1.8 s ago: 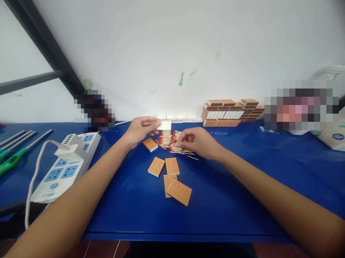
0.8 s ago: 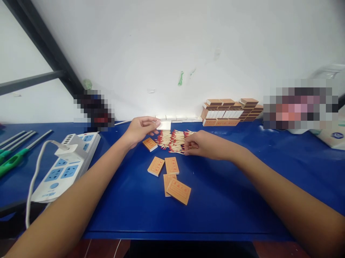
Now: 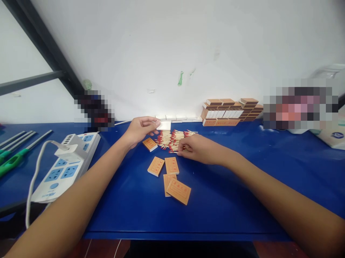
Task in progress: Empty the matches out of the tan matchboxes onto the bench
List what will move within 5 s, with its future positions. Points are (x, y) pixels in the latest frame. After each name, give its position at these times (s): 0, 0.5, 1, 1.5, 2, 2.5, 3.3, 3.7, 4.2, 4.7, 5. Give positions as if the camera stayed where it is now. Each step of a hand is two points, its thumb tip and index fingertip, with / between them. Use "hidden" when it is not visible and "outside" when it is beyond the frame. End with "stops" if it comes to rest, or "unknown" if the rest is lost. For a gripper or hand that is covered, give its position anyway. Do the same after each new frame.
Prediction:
white matchbox tray: (164, 125) (164, 126) (166, 127) (171, 112) (186, 113) stops
tan matchbox sleeve: (179, 191) (179, 191) (179, 191) (179, 191) (179, 191) (179, 191) (183, 136) (174, 126) (176, 128) (185, 125) (195, 118)
left hand: (162, 124)/(160, 122) (162, 124)/(161, 122) (163, 125)/(162, 124) (144, 112)/(143, 117) (152, 123)/(150, 127) (155, 123)/(154, 127) (177, 144)/(180, 130) (174, 135)/(172, 124) (175, 136)/(174, 126) (175, 136)/(171, 126) (172, 135)/(169, 125)
right hand: (181, 154)/(186, 156) (176, 152)/(176, 153) (173, 136)/(171, 126) (174, 114)/(175, 116) (191, 114)/(190, 116) (180, 130)/(183, 134) (187, 143)/(187, 135) (184, 128)/(185, 127) (182, 126)/(183, 131) (189, 120)/(195, 130) (199, 116)/(205, 125)

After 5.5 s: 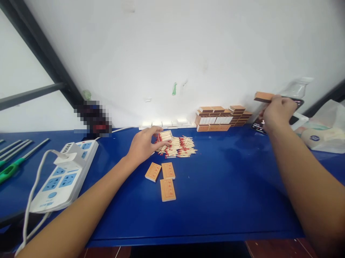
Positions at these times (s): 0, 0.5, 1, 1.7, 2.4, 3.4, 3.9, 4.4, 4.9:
tan matchbox sleeve: (264, 97) (252, 111) (247, 111) stops
white matchbox tray: (165, 135) (166, 136) (167, 137) (169, 139) (173, 139) (173, 138) (173, 137) (175, 135) (179, 131)
left hand: (168, 144)/(163, 131) (168, 144)/(163, 134) (170, 145)/(163, 135) (171, 144)/(168, 136) (173, 149)/(175, 135) (174, 153)/(175, 134) (178, 157)/(173, 129) (180, 157)/(173, 129) (171, 156)/(172, 130)
right hand: (277, 98)/(265, 102) (261, 112)/(257, 115) unknown

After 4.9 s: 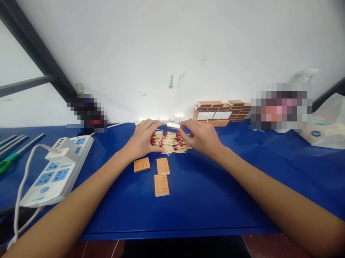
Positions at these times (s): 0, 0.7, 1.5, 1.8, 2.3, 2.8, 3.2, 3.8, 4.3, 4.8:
white matchbox tray: (174, 125) (167, 134) (170, 134) (167, 132) (167, 114) stops
tan matchbox sleeve: (163, 166) (163, 166) (163, 166) (163, 166) (163, 166) (163, 166) (164, 161) (169, 140) (170, 136) (167, 133)
left hand: (166, 151)/(167, 124) (168, 150)/(166, 124) (168, 141)/(170, 127) (166, 139)/(166, 128) (153, 128)/(150, 120) (151, 128)/(151, 121) (156, 130)/(156, 124) (173, 147)/(171, 136) (172, 143)/(168, 133) (169, 140)/(166, 132)
right hand: (182, 129)/(181, 127) (175, 137)/(173, 135) (175, 131)/(176, 135) (170, 137)/(170, 134) (170, 116)/(169, 119) (163, 151)/(161, 148) (170, 167)/(158, 153) (178, 146)/(167, 128) (171, 135)/(175, 132) (176, 126)/(179, 134)

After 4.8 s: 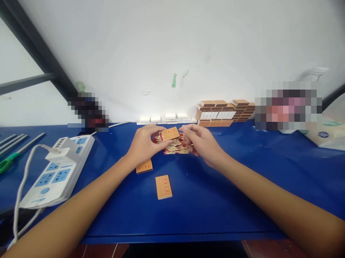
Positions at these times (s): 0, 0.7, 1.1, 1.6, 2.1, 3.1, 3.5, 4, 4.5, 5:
tan matchbox sleeve: (170, 134) (179, 129) (183, 126) (225, 112) (254, 102) (248, 101) stops
white matchbox tray: (161, 136) (167, 133) (169, 132) (167, 130) (167, 130) (168, 134) (161, 127) (159, 131) stops
left hand: (172, 141)/(169, 132) (170, 139)/(167, 129) (171, 139)/(166, 128) (170, 137)/(166, 128) (169, 138)/(166, 128) (169, 141)/(169, 128) (158, 133)/(157, 122) (157, 135)/(154, 133) (156, 130)/(157, 130) (156, 132)/(156, 129)
right hand: (180, 127)/(182, 135) (190, 124)/(196, 129) (185, 126)/(196, 133) unknown

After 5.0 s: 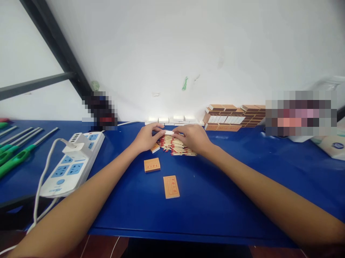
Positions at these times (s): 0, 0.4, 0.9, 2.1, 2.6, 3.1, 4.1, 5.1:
white matchbox tray: (169, 133) (169, 132) (169, 128) (164, 116) (167, 117) stops
tan matchbox sleeve: (171, 186) (171, 186) (171, 186) (171, 186) (171, 186) (172, 190) (180, 134) (183, 136)
left hand: (165, 132)/(165, 129) (164, 131)/(165, 128) (165, 125)/(166, 128) (156, 117)/(155, 128) (159, 118)/(157, 128) (164, 123)/(162, 129) (182, 143)/(179, 128) (184, 145)/(182, 130)
right hand: (174, 135)/(173, 134) (173, 134)/(173, 133) (173, 130)/(173, 127) (167, 119)/(168, 119) (175, 129)/(174, 131) (179, 209)/(170, 181) (193, 128)/(194, 134) (188, 133)/(196, 141)

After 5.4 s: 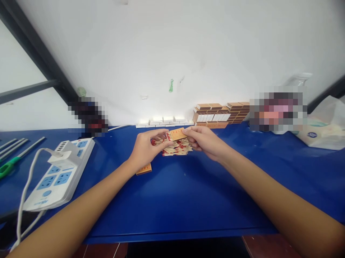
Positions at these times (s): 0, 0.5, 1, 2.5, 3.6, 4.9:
tan matchbox sleeve: (177, 134) (235, 94) (238, 101) (234, 102) stops
white matchbox tray: (168, 136) (170, 130) (169, 130) (159, 127) (159, 134) (145, 122)
left hand: (172, 143)/(170, 132) (168, 137)/(165, 126) (167, 138)/(164, 127) (154, 132)/(157, 127) (153, 125)/(156, 129) (139, 117)/(140, 122)
right hand: (181, 130)/(190, 137) (238, 93)/(245, 98) (244, 98)/(246, 102) (164, 130)/(165, 131) (164, 136)/(164, 135) (151, 126)/(152, 127)

